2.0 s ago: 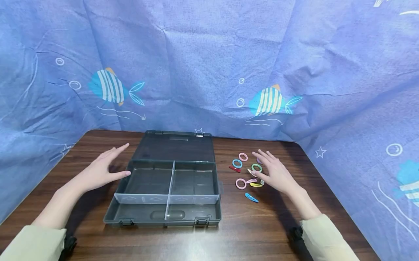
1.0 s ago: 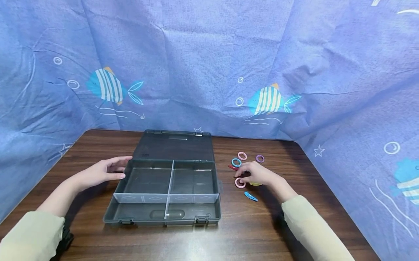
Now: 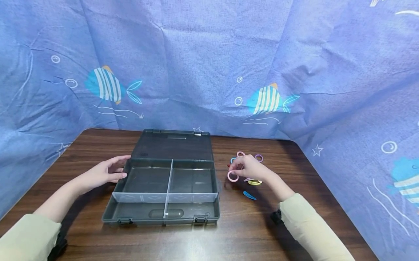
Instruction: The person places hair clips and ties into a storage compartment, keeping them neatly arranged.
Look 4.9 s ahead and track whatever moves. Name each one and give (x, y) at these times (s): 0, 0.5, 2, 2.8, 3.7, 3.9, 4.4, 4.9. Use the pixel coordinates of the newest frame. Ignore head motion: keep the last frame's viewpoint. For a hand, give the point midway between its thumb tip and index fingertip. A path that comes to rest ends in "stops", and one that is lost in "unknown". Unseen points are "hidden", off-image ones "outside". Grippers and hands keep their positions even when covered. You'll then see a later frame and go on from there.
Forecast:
pink hair tie: (233, 176) (220, 168) (153, 157) (134, 178) (134, 190) stops
right hand: (232, 174) (218, 164) (149, 154) (132, 175) (135, 181) (138, 179) (154, 174) (186, 163)

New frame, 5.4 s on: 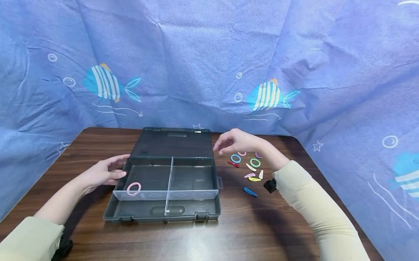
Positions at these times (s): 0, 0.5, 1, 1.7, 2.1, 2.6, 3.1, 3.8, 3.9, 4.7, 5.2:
blue hair tie: (236, 158) (236, 158) (236, 158) (235, 159) (235, 159) (235, 159) (232, 152) (215, 140) (212, 139) (175, 149) (158, 160)
right hand: (217, 153) (228, 150) (233, 151) (233, 156) (233, 157) (233, 156) (230, 149) (211, 136) (207, 135) (169, 144) (152, 156)

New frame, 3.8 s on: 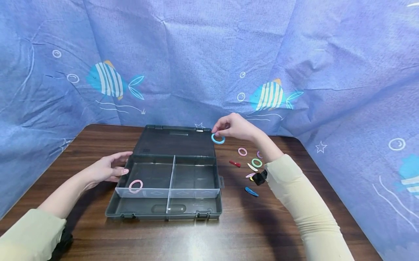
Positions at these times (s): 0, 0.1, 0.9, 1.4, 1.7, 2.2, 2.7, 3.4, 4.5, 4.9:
blue hair tie: (218, 138) (215, 138) (178, 147) (161, 158) (155, 166) (151, 180) (149, 187) stops
right hand: (214, 134) (210, 134) (172, 142) (155, 154) (149, 163) (144, 179) (143, 185) (144, 183) (168, 163) (186, 153)

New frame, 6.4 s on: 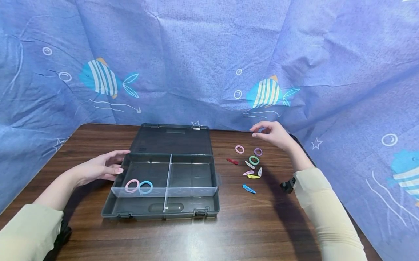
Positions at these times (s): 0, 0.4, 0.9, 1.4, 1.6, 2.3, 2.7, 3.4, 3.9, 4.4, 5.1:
green hair tie: (253, 160) (253, 160) (253, 160) (254, 161) (254, 161) (253, 161) (254, 161) (252, 157) (249, 153) (242, 148) (218, 143)
right hand: (253, 133) (256, 144) (254, 154) (253, 157) (253, 158) (252, 159) (252, 158) (251, 155) (248, 150) (240, 144) (215, 138)

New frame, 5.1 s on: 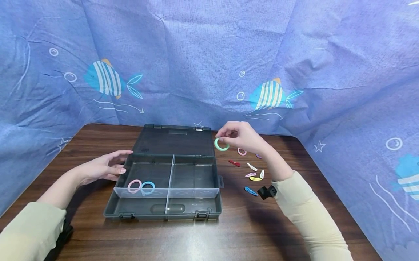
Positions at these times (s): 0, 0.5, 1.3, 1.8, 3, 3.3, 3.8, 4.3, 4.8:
green hair tie: (221, 144) (197, 144) (164, 162) (158, 178) (162, 188) stops
right hand: (218, 139) (192, 139) (157, 160) (150, 176) (155, 186) (155, 185) (161, 176) (179, 160) (198, 150)

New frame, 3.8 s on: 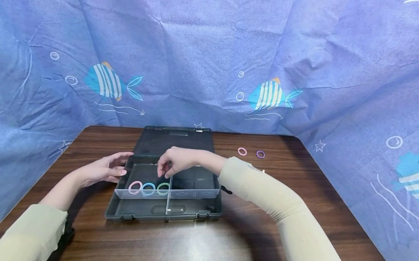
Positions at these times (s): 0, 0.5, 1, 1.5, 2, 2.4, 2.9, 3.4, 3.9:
right hand: (161, 177) (179, 161) (197, 151) (216, 141) (234, 140) (240, 143) (243, 147) (244, 150) (242, 152)

